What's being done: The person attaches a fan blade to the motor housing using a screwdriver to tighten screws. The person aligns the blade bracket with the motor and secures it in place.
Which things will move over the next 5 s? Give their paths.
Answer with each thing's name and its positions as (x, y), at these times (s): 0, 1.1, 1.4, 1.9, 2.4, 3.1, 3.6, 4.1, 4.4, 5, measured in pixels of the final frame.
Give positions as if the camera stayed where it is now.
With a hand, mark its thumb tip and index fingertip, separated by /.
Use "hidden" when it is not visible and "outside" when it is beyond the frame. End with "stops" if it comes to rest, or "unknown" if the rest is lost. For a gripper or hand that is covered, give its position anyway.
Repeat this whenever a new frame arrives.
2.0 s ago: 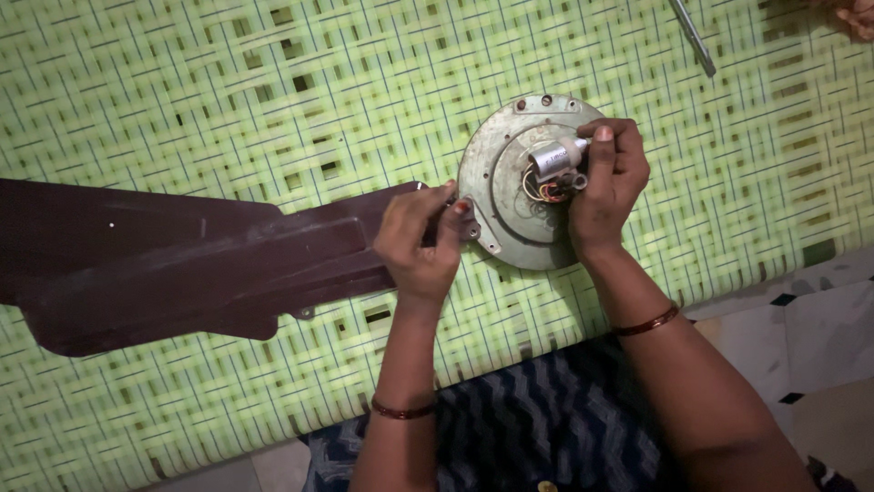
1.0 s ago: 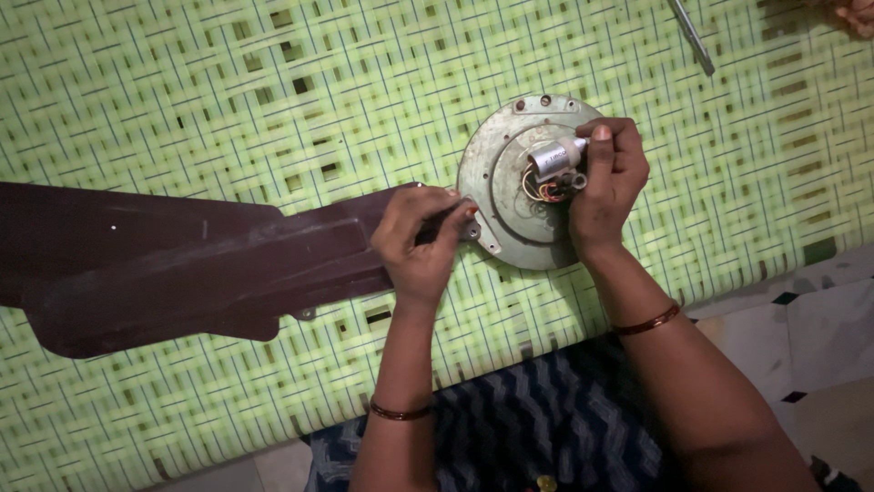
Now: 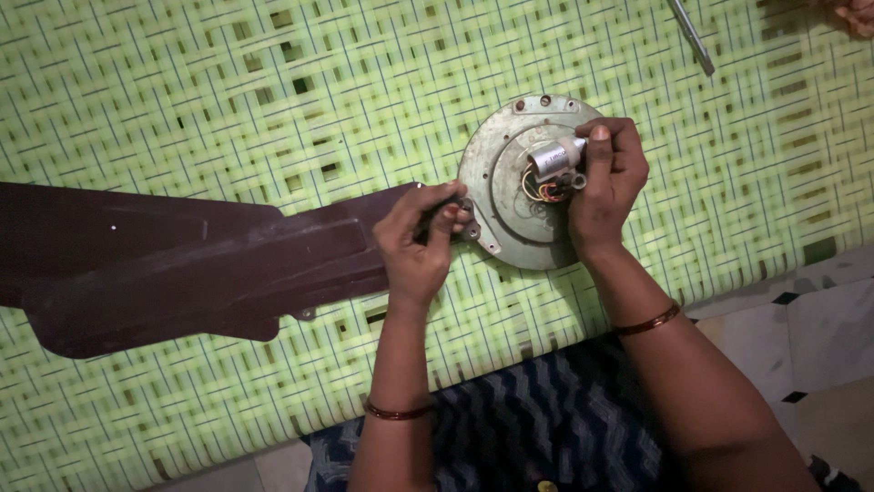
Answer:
left hand: (454, 202)/(455, 184) (460, 204)/(440, 195) (463, 207)/(458, 193) (452, 208)/(467, 179) (465, 206)/(461, 189) (458, 205)/(452, 190) (454, 205)/(452, 191) (462, 207)/(467, 185) (454, 205)/(468, 176) (464, 203)/(452, 186)

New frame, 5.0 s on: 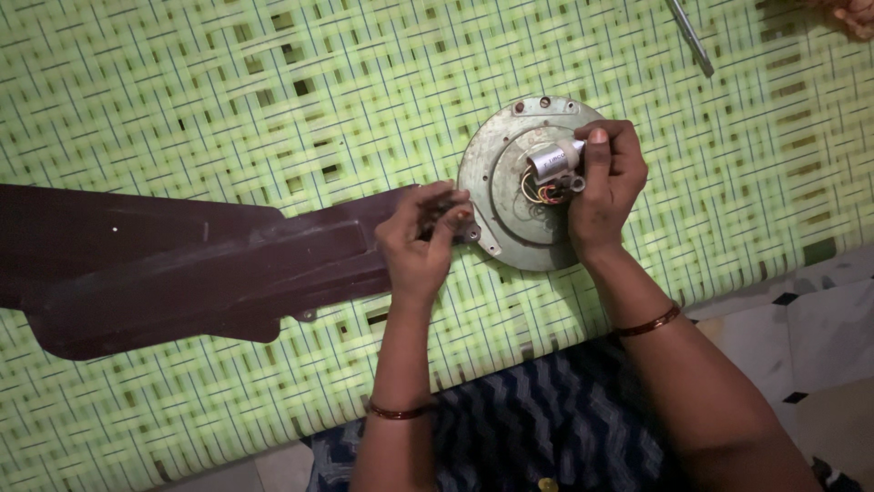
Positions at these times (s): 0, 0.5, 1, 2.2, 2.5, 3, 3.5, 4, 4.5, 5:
left hand: (464, 205)/(452, 187) (457, 209)/(464, 194) (451, 198)/(454, 180) (461, 204)/(459, 185) (456, 201)/(450, 190) (449, 200)/(450, 171) (452, 197)/(438, 175) (467, 207)/(464, 198) (460, 206)/(459, 194) (448, 205)/(456, 171)

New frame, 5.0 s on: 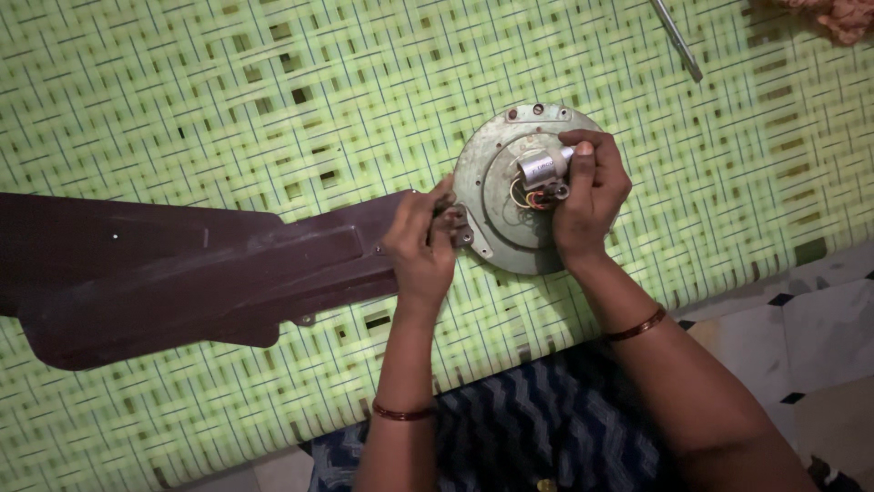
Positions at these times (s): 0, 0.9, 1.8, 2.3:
left hand: (443, 208)/(450, 175) (446, 204)/(435, 182) (449, 207)/(433, 199) (449, 212)/(458, 194)

